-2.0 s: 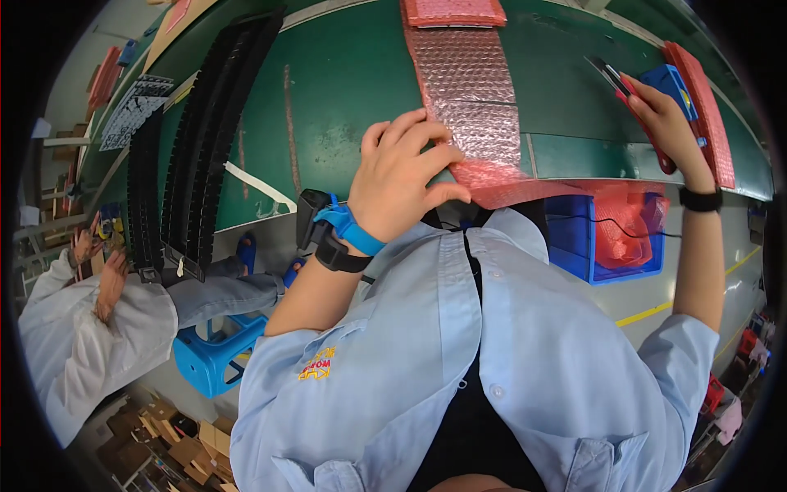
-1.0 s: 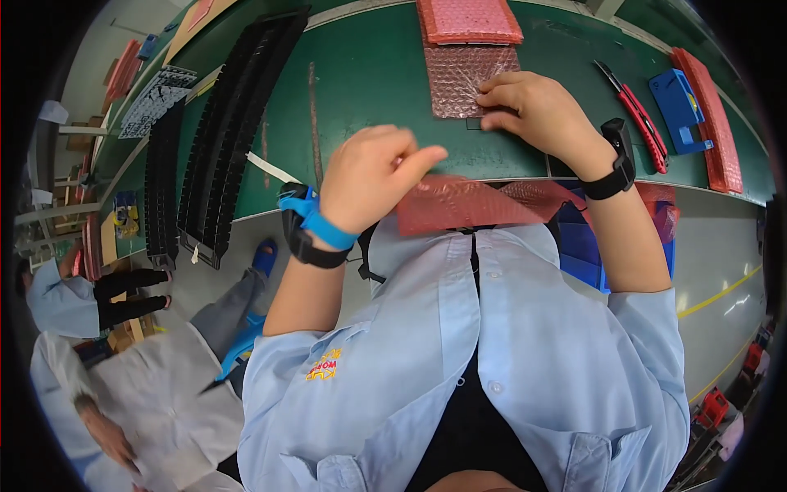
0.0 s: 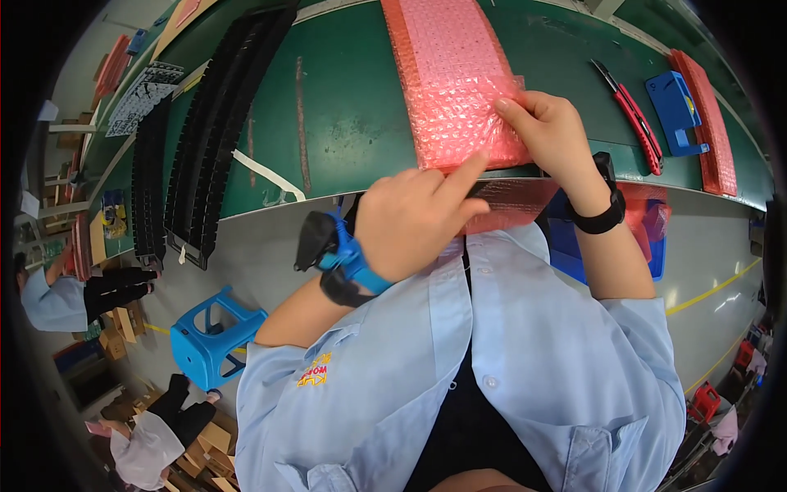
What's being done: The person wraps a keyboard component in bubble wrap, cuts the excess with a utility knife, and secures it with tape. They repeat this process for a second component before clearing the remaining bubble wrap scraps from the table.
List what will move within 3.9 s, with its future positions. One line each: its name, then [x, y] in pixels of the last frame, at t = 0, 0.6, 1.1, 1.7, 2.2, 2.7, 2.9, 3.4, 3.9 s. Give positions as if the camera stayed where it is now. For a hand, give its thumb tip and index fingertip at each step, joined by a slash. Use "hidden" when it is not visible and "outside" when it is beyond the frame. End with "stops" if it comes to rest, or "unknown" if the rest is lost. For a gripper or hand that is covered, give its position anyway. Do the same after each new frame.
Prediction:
keyboard plate wrapped in pink bubble wrap: [453, 76] [464, 70] [463, 69] [465, 66] [464, 69] [463, 69] [467, 69] hidden hidden
blue tape dispenser: [675, 112] [678, 115] [679, 93] [683, 99] stops
left hand: [471, 208]/[470, 157] [462, 186]/[468, 132] [457, 184]/[467, 133] stops
right hand: [499, 110]/[509, 115] [704, 131]/[705, 131] [671, 114]/[681, 111] [706, 97]/[703, 98] [667, 122]/[662, 129] [661, 124]/[659, 133] [671, 140]/[664, 144] [676, 135]/[668, 135] [675, 133]/[665, 129]

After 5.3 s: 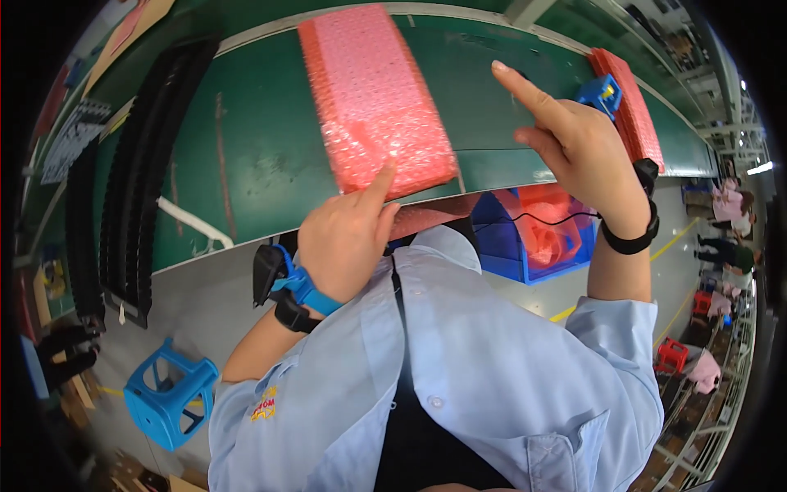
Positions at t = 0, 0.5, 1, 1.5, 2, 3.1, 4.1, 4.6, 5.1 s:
keyboard plate wrapped in pink bubble wrap: [375, 98] [359, 90] [377, 105] [372, 96] [363, 96] [372, 98] stops
blue tape dispenser: [599, 97] [599, 97] [599, 97] [599, 97] [599, 97] [607, 103] [605, 114] stops
piece of clear tape: [497, 68] [342, 138] [327, 113] hidden hidden hidden hidden hidden hidden
piece of clear tape: hidden hidden hidden hidden hidden hidden hidden [627, 150] [507, 81]
left hand: [390, 210]/[390, 165] [393, 207]/[391, 161] [395, 207]/[385, 155] [395, 206]/[385, 154] [394, 206]/[378, 156] [378, 204]/[366, 150] [378, 205]/[367, 152] unknown
right hand: [536, 135]/[508, 81] [438, 154]/[358, 131] [385, 104]/[333, 105] [374, 49]/[357, 25] [409, 198]/[402, 138] [625, 119]/[617, 117] [623, 147]/[618, 148] [632, 158]/[625, 149] [515, 91]/[494, 75]

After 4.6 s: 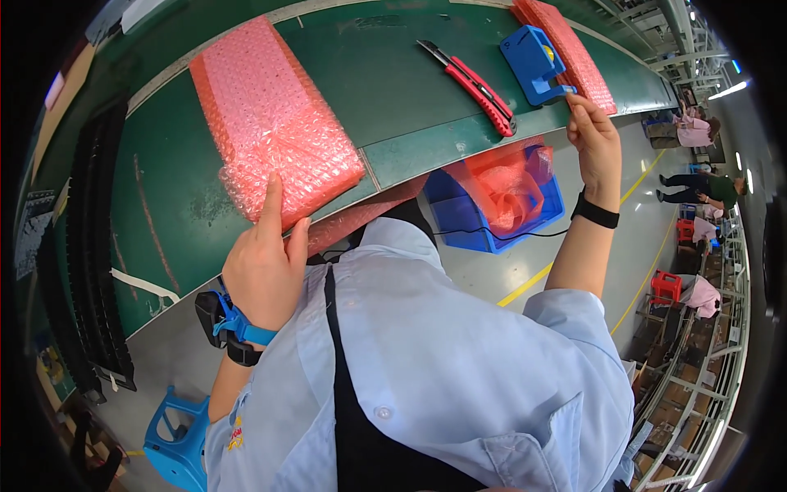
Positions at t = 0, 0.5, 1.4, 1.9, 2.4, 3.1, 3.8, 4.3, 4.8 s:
long pink bubble wrap strip: [363, 216] [363, 216] [363, 216] [363, 216] [363, 216] [363, 216] [386, 245] [284, 253] [299, 249]
piece of clear tape: [569, 98] [387, 61] [257, 122] [268, 115] [274, 118] hidden hidden hidden hidden
right hand: [576, 105]/[567, 97] [397, 69]/[373, 58] [264, 119]/[255, 118] [275, 117]/[262, 105] [284, 125]/[267, 106] [305, 70]/[309, 40] [418, 241]/[404, 219] [408, 243]/[403, 235] [465, 189]/[473, 184]

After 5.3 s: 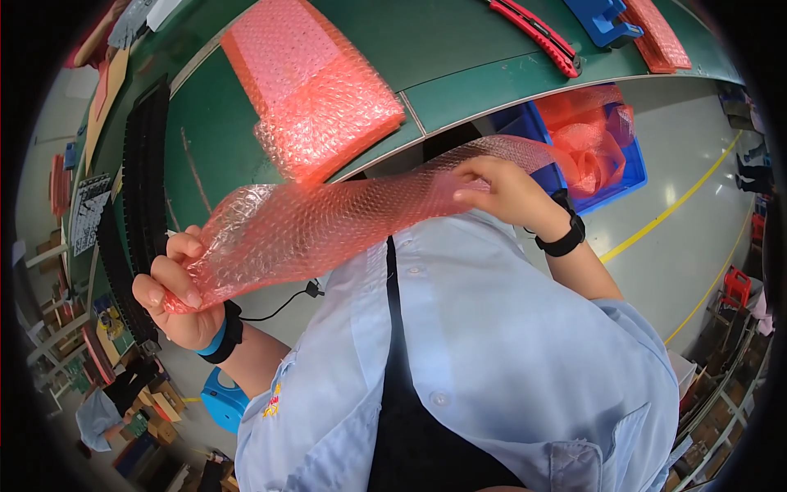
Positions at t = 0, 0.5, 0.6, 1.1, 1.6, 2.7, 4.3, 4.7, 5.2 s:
keyboard plate wrapped in pink bubble wrap: [309, 84] [309, 84] [309, 84] [304, 69] [307, 68] outside outside stops
long pink bubble wrap strip: [326, 224] [338, 225] [328, 226] [268, 180] [289, 178] [325, 168] [310, 66] [308, 26] [337, 42]
left hand: [175, 295]/[160, 296] [328, 333]/[325, 338] [309, 309]/[308, 296] [251, 185]/[257, 162] [258, 185]/[275, 150] [291, 172]/[302, 155] [336, 157]/[339, 133] [295, 140]/[307, 128] [376, 163]/[344, 111]
right hand: [461, 199]/[461, 174] [351, 268]/[322, 186] [347, 241]/[348, 195] [326, 124]/[358, 94] [334, 102]/[359, 82] unknown

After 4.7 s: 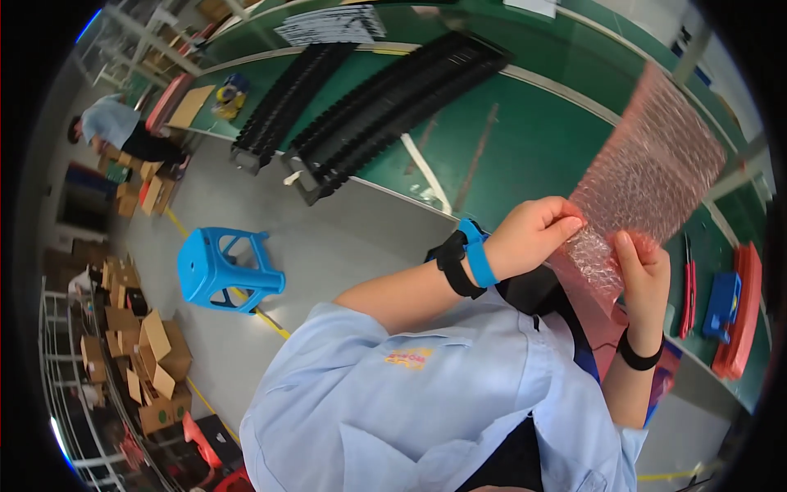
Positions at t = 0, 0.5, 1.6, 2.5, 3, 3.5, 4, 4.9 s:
long pink bubble wrap strip: [637, 184] [613, 189] [601, 188] [601, 187] [596, 188] [600, 274] [615, 308] [620, 305]
white speckled keyboard plate with lettering: hidden hidden hidden [324, 25] [258, 5] [606, 146] [608, 206] [611, 206]
left hand: [574, 223]/[578, 222] [576, 278]/[596, 237] [362, 30]/[336, 21] [305, 33]/[306, 40] [259, 34]/[267, 32] [564, 203]/[578, 196] [585, 268]/[597, 233] unknown
right hand: [629, 223]/[621, 223] [630, 187]/[628, 196] [599, 222]/[611, 200] [596, 221]/[609, 198] [597, 220]/[609, 198] [621, 231]/[608, 204] [633, 243]/[628, 229] [657, 169]/[661, 169]

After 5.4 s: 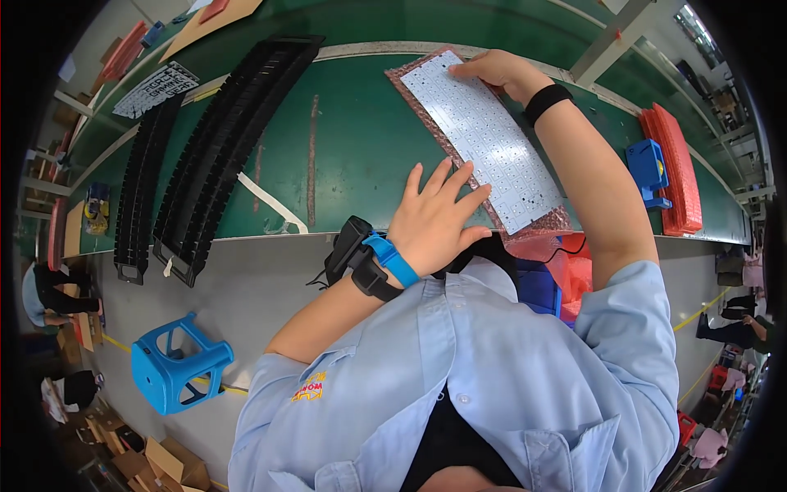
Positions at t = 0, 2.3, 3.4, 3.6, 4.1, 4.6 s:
long pink bubble wrap strip: [536, 230] [499, 171] [457, 250] [455, 253] [454, 253] [446, 241]
white speckled keyboard plate with lettering: [484, 138] [607, 24] [474, 143] [472, 144] [469, 139] [463, 131]
left hand: [483, 233]/[486, 189] [420, 174]/[430, 154] [426, 277]/[445, 261] [429, 272]/[444, 264] [432, 266]/[442, 269] [424, 272]/[434, 261]

